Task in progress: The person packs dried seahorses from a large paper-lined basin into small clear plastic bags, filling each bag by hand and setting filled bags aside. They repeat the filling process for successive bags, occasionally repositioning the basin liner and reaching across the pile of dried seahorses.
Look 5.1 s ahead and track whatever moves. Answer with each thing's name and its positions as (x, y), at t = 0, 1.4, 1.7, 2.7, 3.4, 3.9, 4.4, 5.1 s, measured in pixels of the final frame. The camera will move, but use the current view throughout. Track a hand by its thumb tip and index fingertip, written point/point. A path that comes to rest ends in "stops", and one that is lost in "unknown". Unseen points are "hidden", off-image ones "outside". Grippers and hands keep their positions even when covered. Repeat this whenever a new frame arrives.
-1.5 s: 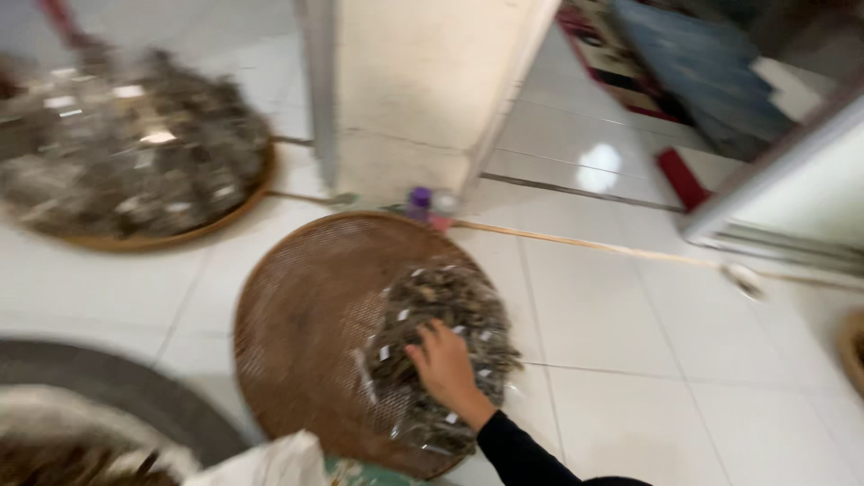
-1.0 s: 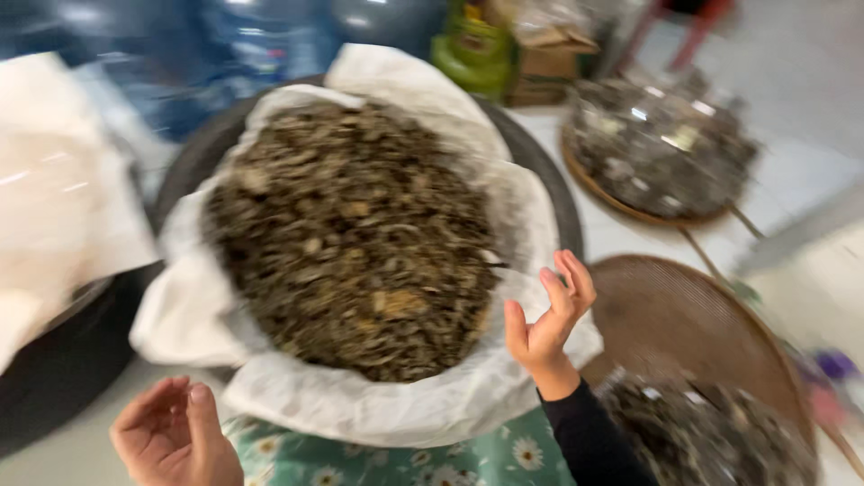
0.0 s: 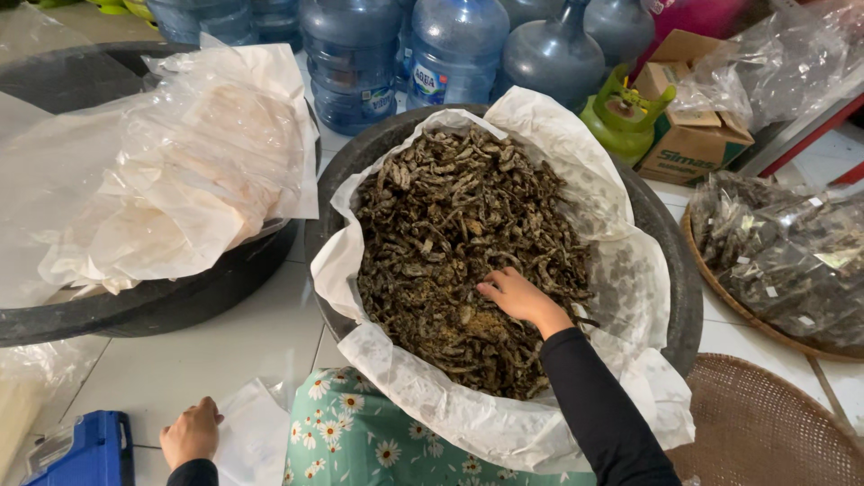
small clear plastic bag: (251, 427) (497, 184) (512, 197) (507, 255) (465, 200) (470, 202) stops
left hand: (221, 400)/(216, 405) (508, 197)/(494, 200) (520, 216)/(510, 182) (495, 204)/(481, 184) (385, 183)/(416, 173) (402, 177)/(431, 172) (400, 183)/(429, 177) (407, 201)/(425, 216)
right hand: (480, 286)/(486, 282) (525, 247)/(517, 219) (535, 238)/(532, 207) (488, 259)/(496, 213) (385, 246)/(371, 207) (382, 236)/(369, 202) (381, 234)/(368, 205) (563, 188)/(567, 178)

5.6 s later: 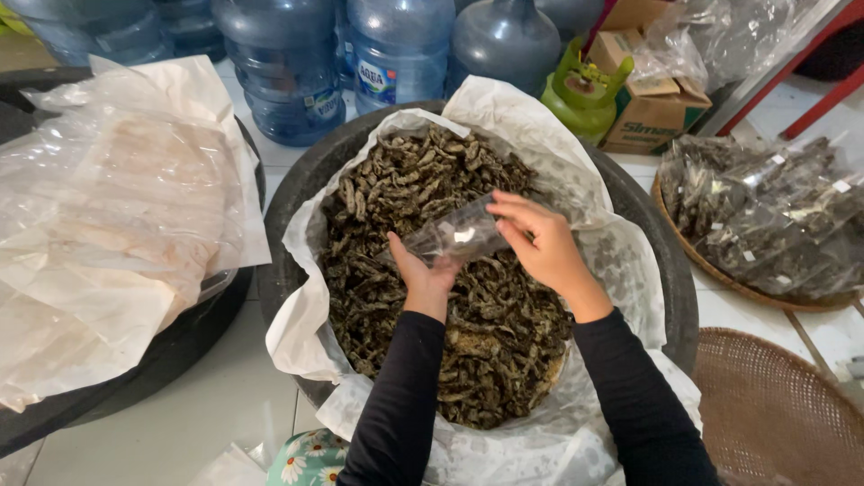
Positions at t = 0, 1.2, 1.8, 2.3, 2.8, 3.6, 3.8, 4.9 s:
small clear plastic bag: (456, 235) (458, 231) (417, 233) (430, 225) (457, 227) (457, 225) (455, 229) (430, 221)
handful of dried seahorses: hidden hidden hidden (468, 281) (530, 190) hidden hidden hidden
left hand: (388, 234)/(426, 234) (391, 229)/(423, 215) (345, 237)/(386, 204) (359, 239)/(397, 217) (382, 244)/(414, 237) (394, 227)/(411, 204) (387, 226)/(404, 203) (371, 240)/(391, 220)
right hand: (506, 222)/(497, 206) (504, 251)/(493, 231) (441, 329)/(438, 282) (463, 291)/(462, 275) (529, 211)/(535, 203) (506, 242)/(501, 234) (479, 260)/(475, 236) (496, 238)/(491, 224)

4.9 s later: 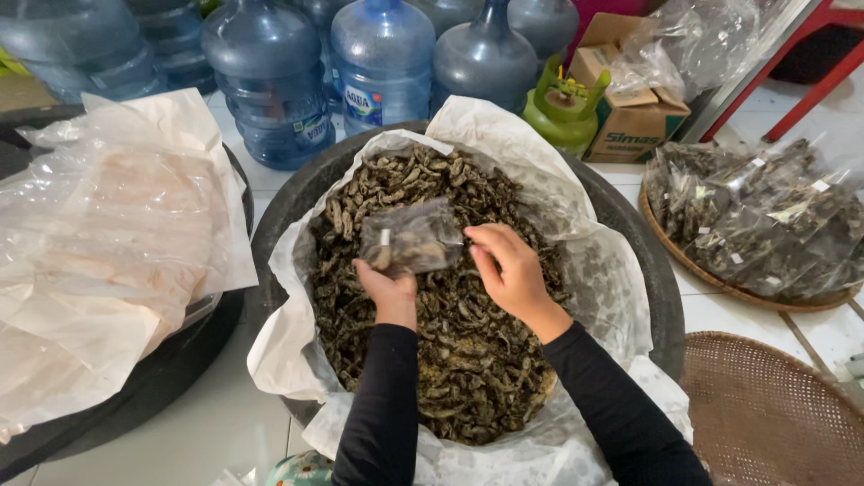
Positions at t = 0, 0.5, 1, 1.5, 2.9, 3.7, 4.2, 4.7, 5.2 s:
small clear plastic bag: (410, 238) (407, 237) (395, 239) (443, 244) (410, 230) (442, 246) (408, 226) (411, 229) (447, 237)
handful of dried seahorses: hidden hidden (488, 239) (465, 242) hidden hidden hidden hidden hidden
handful of dried seahorses: hidden hidden hidden hidden hidden hidden hidden (472, 266) (503, 212)
left hand: (356, 259)/(375, 239) (350, 250)/(370, 233) (344, 240)/(358, 218) (398, 234)/(412, 225) (356, 246)/(373, 228) (404, 243)/(423, 232) (365, 250)/(379, 231) (368, 251)/(383, 233) (399, 249)/(417, 236)
right hand: (471, 252)/(467, 239) (450, 349)/(456, 341) (499, 260)/(483, 228) (477, 263)/(479, 247) (469, 327)/(484, 288) (477, 236)/(490, 210) (471, 268)/(473, 238) (470, 279)/(470, 246) (492, 225)/(523, 191)

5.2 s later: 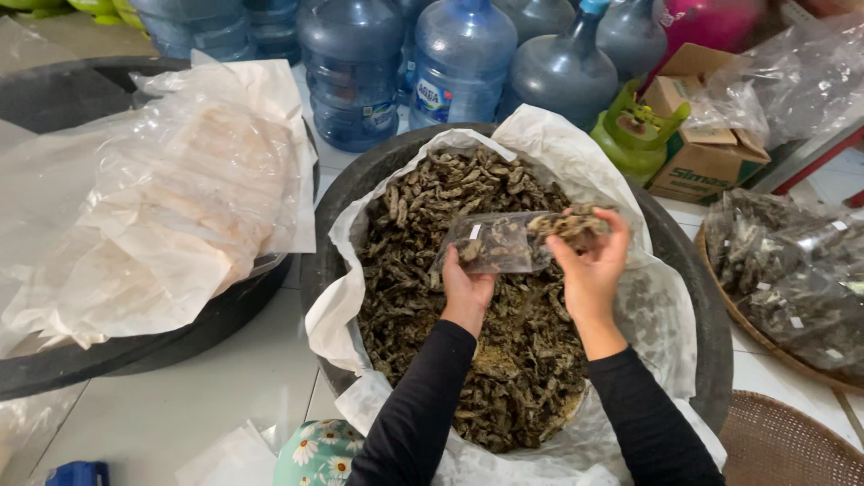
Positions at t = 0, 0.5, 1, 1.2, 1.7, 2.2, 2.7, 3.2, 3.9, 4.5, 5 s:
small clear plastic bag: (497, 243) (484, 244) (478, 245) (496, 242) (471, 237) (498, 239) (483, 243) (489, 241) (531, 248) outside outside
handful of dried seahorses: (567, 228) (519, 242) hidden hidden hidden hidden hidden hidden hidden hidden hidden
left hand: (447, 247)/(467, 237) (432, 250)/(455, 234) (433, 243)/(456, 231) (449, 235)/(481, 222) (429, 239)/(452, 224) (456, 231)/(485, 225) (440, 241)/(467, 228) (446, 235)/(479, 221) (528, 251)/(556, 252) (577, 327)/(564, 303) (246, 428)/(224, 408)
right hand: (553, 239)/(593, 211) (524, 263)/(531, 224) (546, 250)/(545, 245) (539, 258)/(542, 252) (533, 265)/(530, 257) (547, 259)/(541, 250) (532, 269)/(526, 250) (525, 279)/(524, 263) (552, 299)/(563, 244) outside outside

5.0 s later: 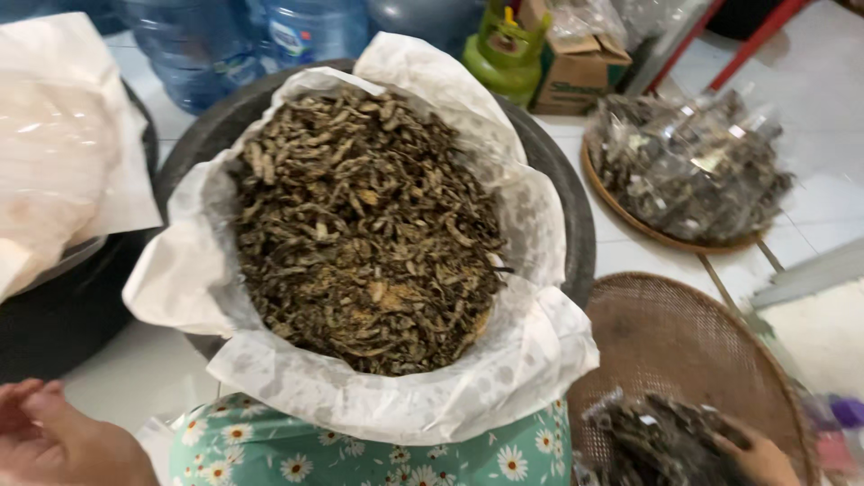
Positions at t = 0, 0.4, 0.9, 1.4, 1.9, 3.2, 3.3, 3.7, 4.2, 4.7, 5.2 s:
small clear plastic bag: hidden hidden (138, 457) (86, 371) (337, 137) (433, 114) (434, 108) (425, 108) (421, 112) (325, 175) (383, 149)
left hand: (77, 400)/(42, 386) (191, 450)/(143, 410) (112, 467)/(86, 452) (121, 396)/(72, 396) (346, 151)/(335, 170) (457, 134)/(456, 126) (455, 121)/(453, 114) (447, 105)/(443, 98) (423, 108)/(413, 115) (374, 169)/(353, 170) (407, 196)/(406, 166)
right hand: (699, 424)/(712, 399) (651, 325)/(669, 298) (370, 220)/(366, 204) (398, 208)/(395, 196) (380, 212)/(360, 185) (509, 156)/(520, 134) (499, 152)/(508, 128) (493, 152)/(495, 130) (427, 177)/(423, 146) (392, 207)/(376, 175) (411, 186)/(411, 161)

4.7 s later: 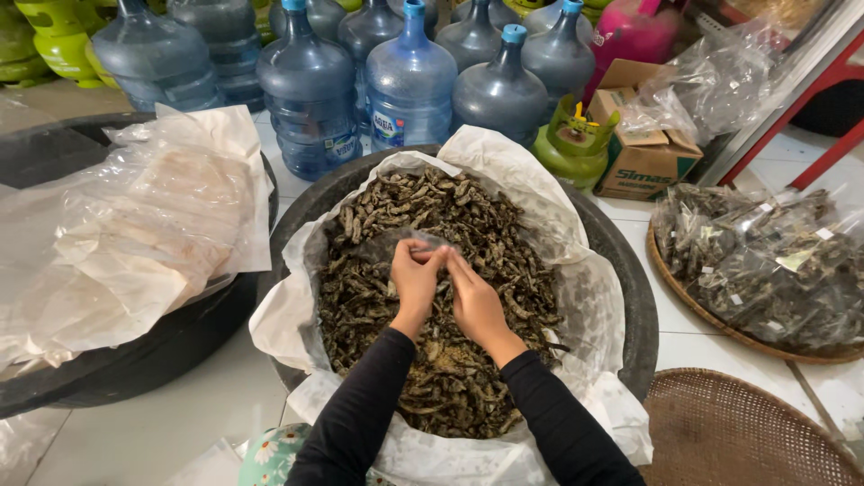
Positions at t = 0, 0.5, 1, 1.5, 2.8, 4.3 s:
small clear plastic bag: (402, 248) (454, 230) (453, 295) (411, 258) (391, 223) (336, 214)
left hand: (444, 247)/(426, 245) (472, 274)/(474, 247) (459, 253)/(425, 238) (367, 234)/(365, 242) (338, 239)/(365, 247) (296, 250)/(331, 238)
right hand: (457, 283)/(446, 253) (476, 264)/(478, 241) (448, 284)/(447, 252) (451, 321)/(483, 293) (450, 396)/(431, 369) (338, 187)/(335, 186)

